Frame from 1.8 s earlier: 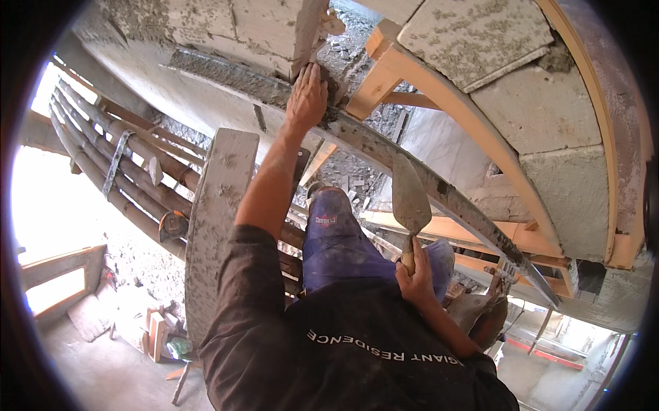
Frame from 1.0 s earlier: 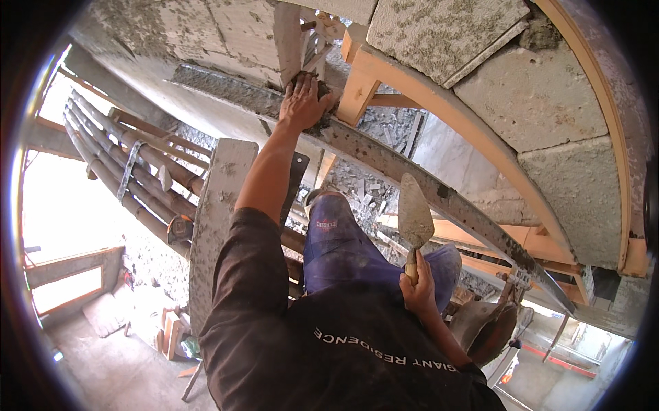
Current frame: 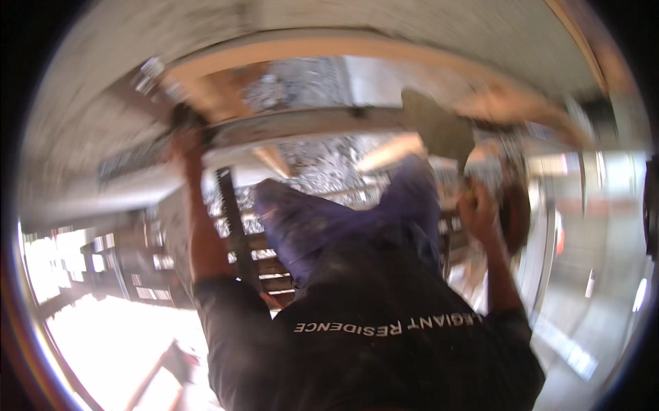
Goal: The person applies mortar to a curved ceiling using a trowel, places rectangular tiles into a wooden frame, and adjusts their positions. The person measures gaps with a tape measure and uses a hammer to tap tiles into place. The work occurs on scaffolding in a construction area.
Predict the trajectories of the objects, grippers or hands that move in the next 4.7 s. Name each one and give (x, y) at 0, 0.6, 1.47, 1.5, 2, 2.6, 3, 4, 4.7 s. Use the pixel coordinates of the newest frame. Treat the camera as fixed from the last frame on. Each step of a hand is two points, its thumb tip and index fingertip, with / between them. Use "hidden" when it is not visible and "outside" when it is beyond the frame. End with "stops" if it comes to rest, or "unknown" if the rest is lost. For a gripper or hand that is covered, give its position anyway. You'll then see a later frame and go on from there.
pointed trowel with wooden handle: (448, 139) (504, 218) (487, 237) (488, 236) (513, 235) (367, 159) (226, 157) (310, 185) (515, 230)
left hand: (198, 143)/(194, 134) (217, 134)/(208, 130) (204, 148)/(195, 148) (205, 148)/(197, 149) (215, 146)/(208, 144) (195, 89)/(198, 81) (222, 63)/(240, 80) (223, 121)/(221, 101) (150, 159)/(138, 156)
right hand: (462, 195)/(471, 178) (506, 235)/(506, 236) (495, 249)/(496, 252) (495, 248)/(497, 251) (519, 256)/(515, 268) (407, 200)/(410, 175) (250, 173)/(259, 166) (333, 207)/(332, 204) (517, 247)/(518, 247)

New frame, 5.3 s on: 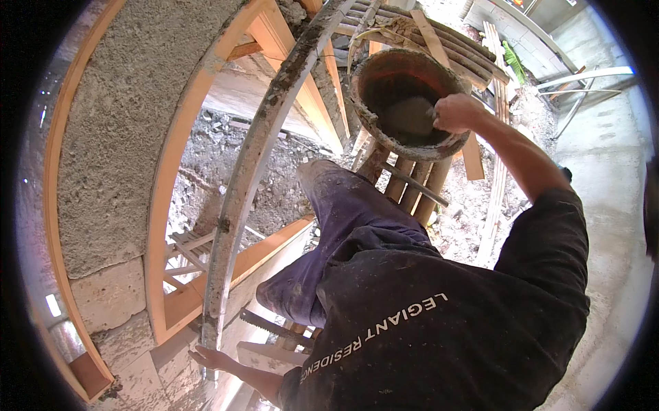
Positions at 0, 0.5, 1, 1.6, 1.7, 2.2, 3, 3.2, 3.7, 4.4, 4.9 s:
pointed trowel with wooden handle: (418, 115) (415, 131) (418, 104) (238, 286) (229, 310) (237, 319) (267, 304) (265, 308) (269, 308) (193, 323) (197, 320)
left hand: (195, 347)/(188, 351) (210, 341)/(205, 345) (229, 345)/(222, 343) (175, 306)/(177, 296) (175, 302)/(180, 291) (189, 293)/(187, 287) (206, 310)/(190, 311) (204, 308)/(190, 311) (202, 302)/(190, 301) (225, 346)/(220, 346) (267, 343)/(262, 343)
right hand: (443, 121)/(448, 118) (434, 137)/(445, 136) (457, 117)/(477, 129) (253, 286)/(249, 264) (233, 307)/(236, 290) (236, 313)/(243, 306) (275, 299)/(286, 293) (275, 302)/(286, 296) (280, 302)/(290, 296) (210, 318)/(200, 306) (211, 317)/(205, 303)

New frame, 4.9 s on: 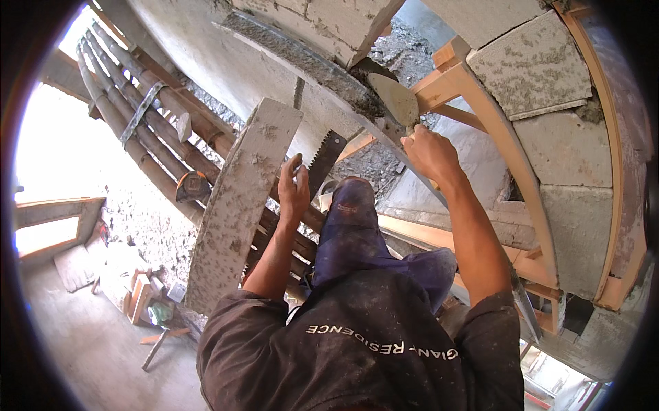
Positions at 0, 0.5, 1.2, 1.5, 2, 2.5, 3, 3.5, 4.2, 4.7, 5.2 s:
pointed trowel with wooden handle: (401, 106) (378, 101) (412, 103) (386, 94) (395, 117) (391, 102) (382, 100) (395, 145) (490, 355) (460, 345) (458, 354)
left hand: (302, 168)/(297, 155) (299, 175)/(295, 163) (302, 182)/(297, 169) (303, 188)/(301, 176) (296, 190)/(294, 179) (291, 189)/(288, 180) (286, 189)/(285, 180) (302, 184)/(301, 175) (432, 182)/(431, 173) (462, 319)/(470, 308) (476, 244)/(478, 233)
right hand: (407, 140)/(420, 140) (377, 114)/(373, 124) (407, 151)/(421, 135) (386, 124)/(398, 110) (397, 149)/(413, 130) (384, 114)/(397, 101) (373, 101)/(389, 91) (418, 198)/(422, 178) (476, 373)/(477, 373) (451, 361)/(451, 361) (480, 351)/(482, 347)

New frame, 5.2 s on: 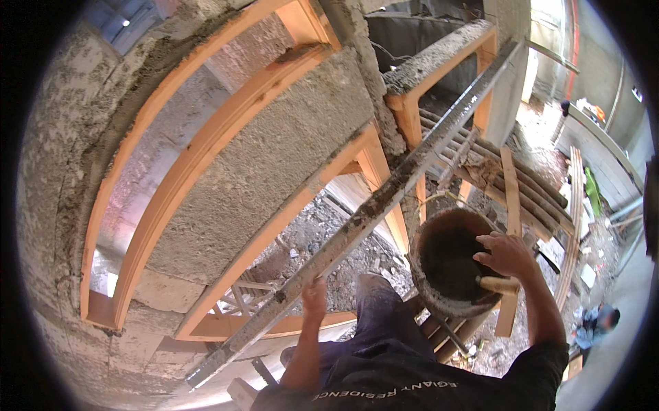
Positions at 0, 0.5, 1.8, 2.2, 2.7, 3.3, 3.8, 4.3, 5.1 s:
long wooden plank: (514, 228) (514, 228) (514, 228) (514, 228) (514, 228) (511, 240) (593, 199) (154, 277) (143, 293)
left hand: (322, 281)/(317, 273) (290, 319)/(283, 312) (266, 385)/(268, 380) (250, 370)/(248, 369) (243, 367)/(241, 364) (240, 344)/(236, 341) (257, 316)/(252, 309) (151, 352)/(154, 332) (153, 327)/(160, 332)
right hand: (478, 258)/(482, 240) (404, 246)/(400, 228) (311, 328)/(319, 313) (308, 329)/(317, 317) (548, 236)/(548, 204) (505, 280)/(519, 273) (559, 245)/(568, 243) (221, 330)/(213, 313) (347, 329)/(346, 314)

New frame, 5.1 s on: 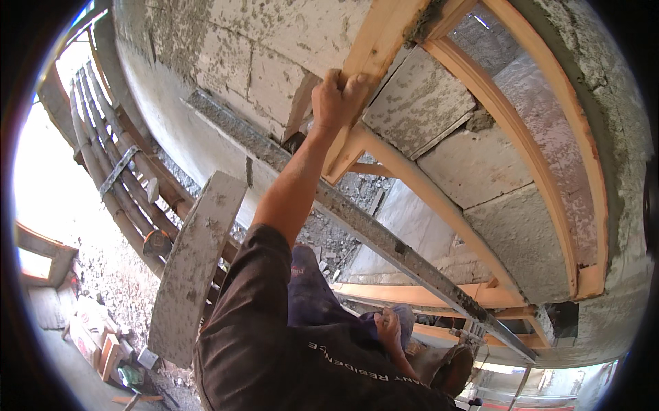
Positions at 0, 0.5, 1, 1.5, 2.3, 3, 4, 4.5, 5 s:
long wooden plank: (376, 46) (373, 50) (349, 56) (371, 32) (345, 13) (545, 286) (546, 294) (555, 285) (550, 289)
left hand: (364, 77)/(344, 81) (366, 71)/(347, 75) (357, 59)/(338, 68) (361, 65)/(342, 77) (338, 68)/(325, 76) (531, 304)/(530, 285) (463, 259)/(483, 237) stops
right hand: (377, 316)/(387, 308) (384, 311)/(392, 304) (387, 313)/(393, 308) (382, 312)/(389, 308) (386, 307)/(392, 300) (548, 316)/(550, 315) (556, 302)/(554, 298) stops

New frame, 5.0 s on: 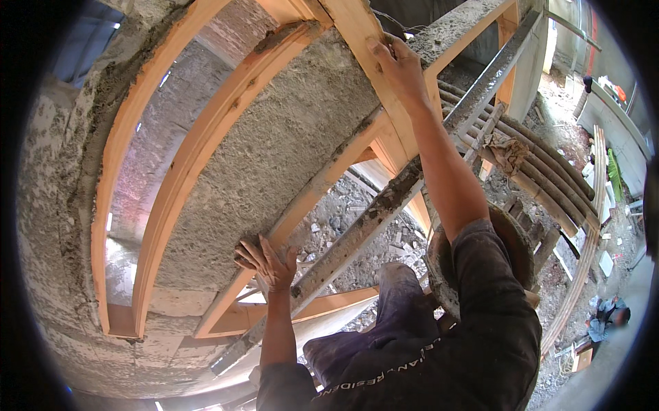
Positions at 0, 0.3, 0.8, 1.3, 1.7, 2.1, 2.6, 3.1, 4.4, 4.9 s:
long wooden plank: (369, 43) (357, 20) (389, 55) (123, 298) (124, 320) (129, 317) (130, 350) (143, 354) (140, 313) (140, 318)
left hand: (293, 249)/(258, 236) (293, 246)/(261, 233) (295, 249)/(259, 236) (224, 321)/(215, 313) (213, 338)/(205, 331) (220, 335)/(214, 331) (218, 364)/(213, 363) (221, 362)/(216, 362) (177, 335)/(179, 330) (172, 335)/(174, 331)
right hand: (370, 44)/(376, 41) (375, 38)/(378, 36) (374, 41)/(388, 27) (132, 347)/(133, 305) (118, 342)/(119, 326) (126, 339)/(127, 325) (135, 368)/(138, 360) (143, 377)/(146, 366) (288, 295)/(295, 284) (309, 295)/(316, 286)

